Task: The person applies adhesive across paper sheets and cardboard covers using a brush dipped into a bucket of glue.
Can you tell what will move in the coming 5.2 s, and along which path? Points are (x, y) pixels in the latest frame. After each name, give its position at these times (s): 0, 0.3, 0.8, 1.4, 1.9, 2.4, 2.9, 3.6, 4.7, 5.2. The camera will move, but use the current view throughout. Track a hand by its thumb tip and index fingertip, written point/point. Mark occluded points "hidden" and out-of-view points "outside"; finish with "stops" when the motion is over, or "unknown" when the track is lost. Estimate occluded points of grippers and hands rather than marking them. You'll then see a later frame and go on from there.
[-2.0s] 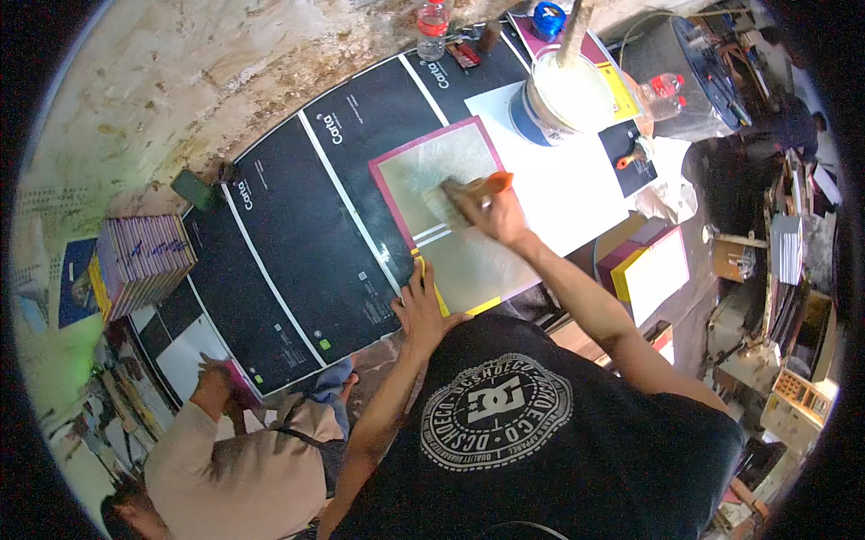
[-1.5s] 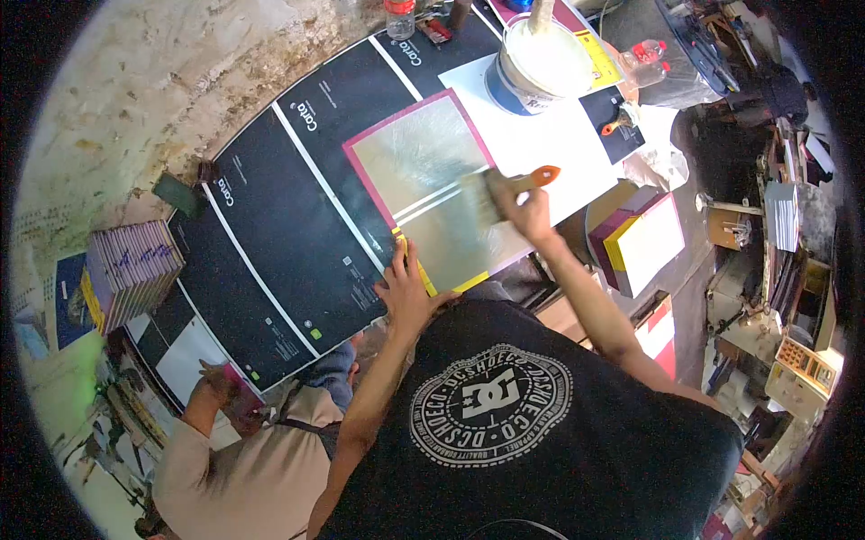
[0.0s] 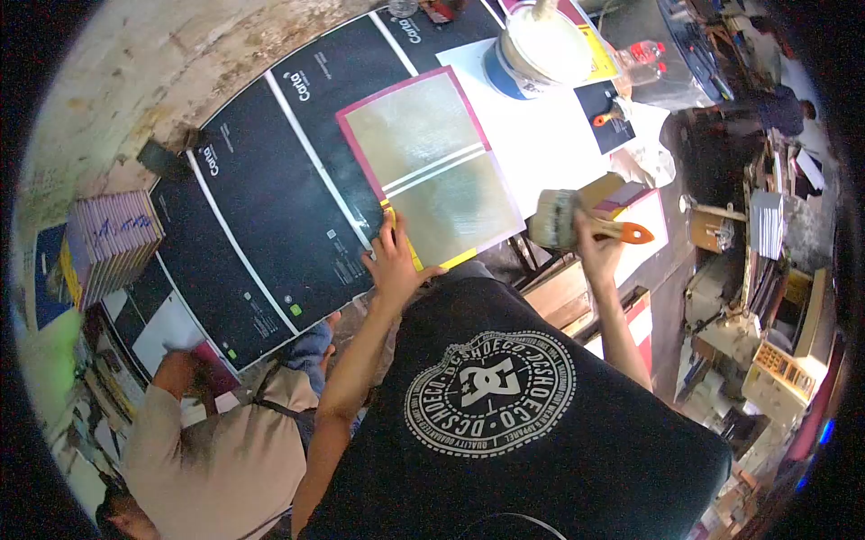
wide brush with orange-tipped handle: (589, 225) (542, 221) (509, 164) (545, 90) (500, 47) (516, 176) (570, 218) (412, 95) (338, 197) (386, 177)
left hand: (444, 271)/(396, 214) (447, 272)/(395, 215) (448, 272)/(397, 216) (451, 272)/(399, 215) (451, 274)/(396, 218) (448, 269)/(401, 213) (452, 273)/(400, 213) (513, 167)/(471, 168) (506, 166)/(473, 174) (504, 169)/(468, 175)
right hand: (575, 217)/(579, 216) (536, 215)/(545, 230) (502, 167)/(505, 170) (525, 100)/(530, 97) (464, 39)/(479, 42) (517, 178)/(522, 175) (566, 214)/(570, 221) (427, 115)/(410, 111) (360, 191)/(347, 195) (401, 163)/(392, 162)

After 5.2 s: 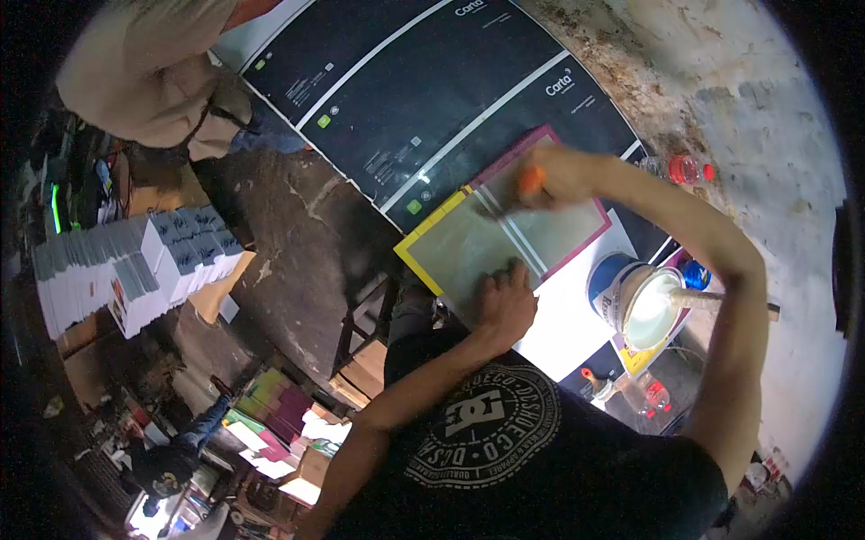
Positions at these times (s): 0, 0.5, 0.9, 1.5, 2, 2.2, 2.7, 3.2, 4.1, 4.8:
wide brush with orange-tipped handle: (511, 192) (557, 156) (588, 158) (511, 230) (433, 226) (445, 256) (395, 287) (431, 267) (427, 321) (504, 383)
left hand: (533, 302)/(517, 269) (537, 302)/(521, 269) (535, 306)/(522, 272) (575, 192)/(562, 176) (589, 198)/(569, 174) (582, 199)/(569, 173) (577, 203)/(570, 175) (577, 208)/(573, 177) (404, 248)/(431, 227) (388, 262)/(418, 240)
right hand: (528, 204)/(527, 195) (565, 162)/(559, 152) (582, 170)/(588, 150) (510, 236)/(524, 217) (428, 236)/(438, 212) (442, 260)/(461, 237) (394, 289)/(399, 267) (437, 270)/(445, 240) (431, 328)/(425, 314) (507, 365)/(498, 372)

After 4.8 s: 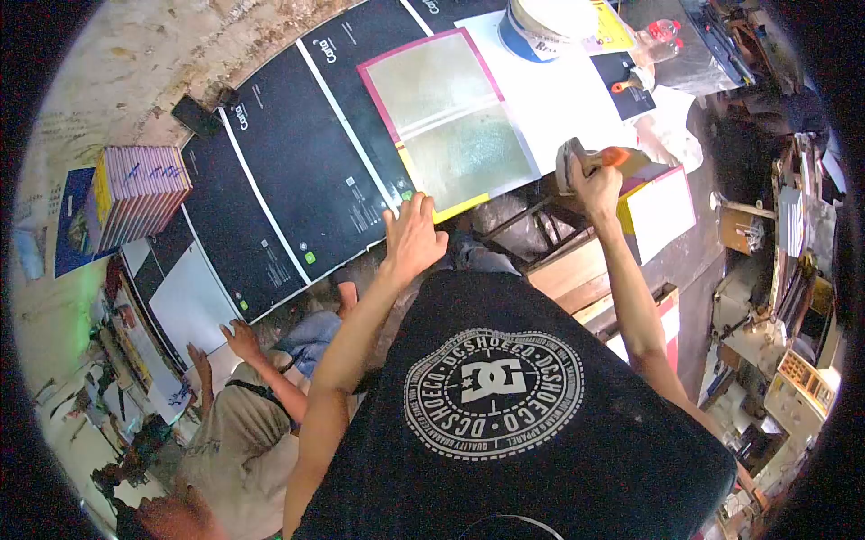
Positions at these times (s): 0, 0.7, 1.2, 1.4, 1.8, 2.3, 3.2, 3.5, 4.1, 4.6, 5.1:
wide brush with orange-tipped handle: (587, 162) (616, 129) (482, 83) (440, 89) (427, 135) (536, 166) outside outside outside (423, 35) (536, 94)
cardboard book cover with magenta and yellow edges: (449, 117) (449, 117) (427, 125) (424, 129) (430, 131) (426, 122) (280, 231) (246, 251) (202, 294) stops
left hand: (439, 232)/(428, 199) (396, 134)/(381, 136) (377, 141)/(380, 144) (373, 144)/(378, 148) (373, 143)/(376, 145) (372, 149)/(373, 152) (245, 226)/(246, 227) (307, 225)/(289, 216) (389, 178)/(365, 166) (460, 222)/(417, 164) (457, 221)/(413, 170)
right hand: (567, 153)/(576, 165) (603, 116)/(607, 119) (463, 80)/(471, 84) (428, 84)/(445, 100) (425, 124)/(440, 131) (528, 159)/(537, 174) outside outside outside (418, 37)/(407, 12) (516, 91)/(525, 89)

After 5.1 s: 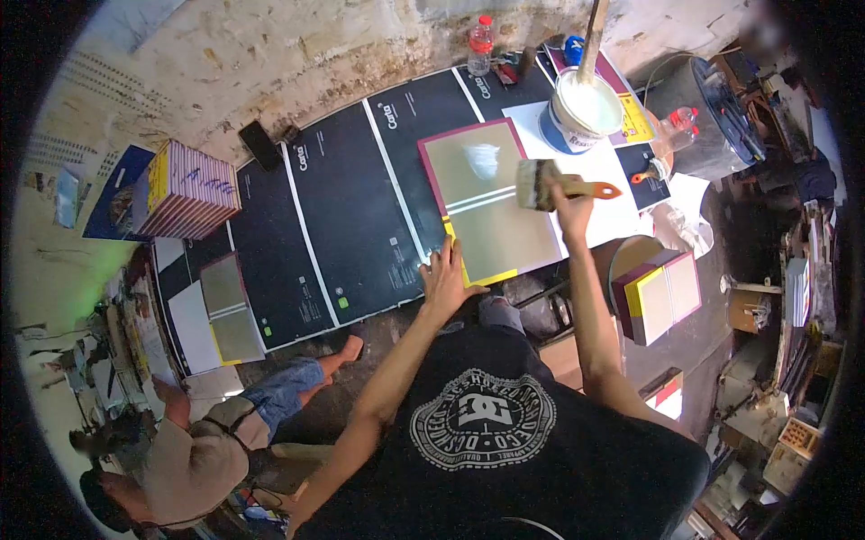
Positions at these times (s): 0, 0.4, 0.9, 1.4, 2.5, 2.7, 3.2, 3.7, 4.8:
wide brush with orange-tipped handle: (565, 186) (534, 212) (524, 228) (531, 239) (524, 121) (495, 128) (509, 106) (547, 134) (499, 188)
right hand: (549, 182)/(557, 181) (528, 220)/(531, 217) (514, 232)/(526, 231) (519, 235)/(529, 251) (512, 124)/(514, 125) (489, 132)/(495, 134) (505, 111)/(511, 113) (536, 136)/(539, 134) (488, 193)/(502, 199)

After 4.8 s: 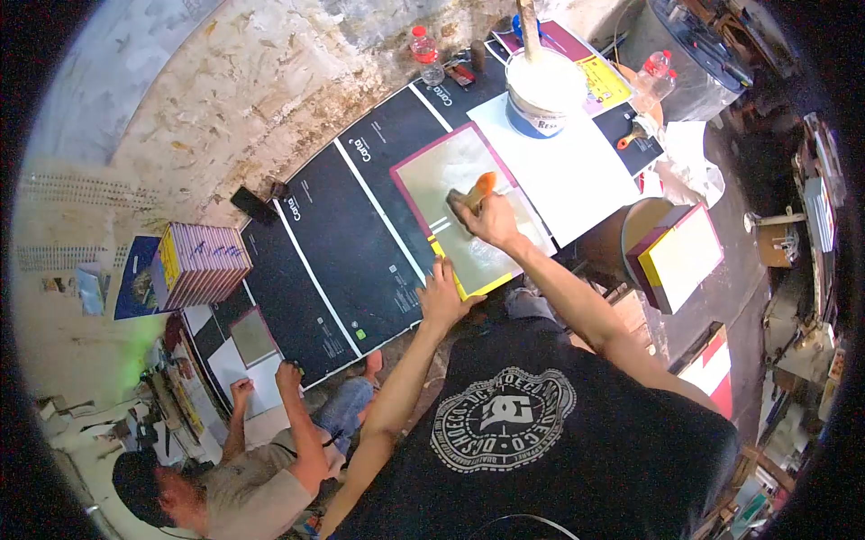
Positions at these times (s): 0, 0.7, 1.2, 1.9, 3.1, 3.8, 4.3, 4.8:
wide brush with orange-tipped handle: (470, 198) (531, 214) (503, 254) (587, 230) (504, 194) (428, 97) (379, 124) (377, 145)
left hand: (484, 298)/(446, 260) (482, 299)/(443, 260) (476, 305)/(444, 260) (478, 303)/(445, 259) (475, 305)/(446, 259) (540, 234)/(512, 232) stops
right hand: (460, 207)/(478, 208) (513, 215)/(522, 222) (488, 254)/(507, 266) (576, 224)/(585, 236) (497, 201)/(509, 196) (429, 106)/(431, 95) (387, 132)/(383, 130) (391, 156)/(387, 148)

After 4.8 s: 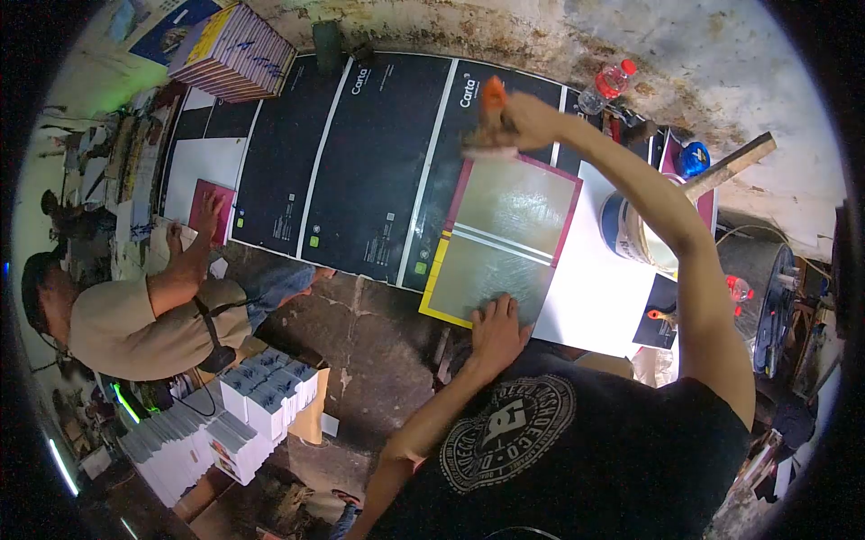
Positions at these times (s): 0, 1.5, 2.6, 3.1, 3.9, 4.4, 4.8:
wide brush with orange-tipped handle: (492, 121) (474, 148) (467, 243) (500, 185) (548, 160) (601, 187) (497, 256)
left hand: (527, 327)/(510, 300) (567, 253)/(544, 243) (568, 258)/(542, 245) (569, 256)/(546, 250) (569, 256)/(541, 238) (499, 196)/(497, 179) (503, 173)/(494, 180)
right hand: (493, 146)/(497, 133) (484, 164)/(469, 159) (469, 240)/(470, 233) (511, 192)/(507, 181) (547, 166)/(558, 154) (599, 186)/(607, 193) (498, 263)/(502, 247)

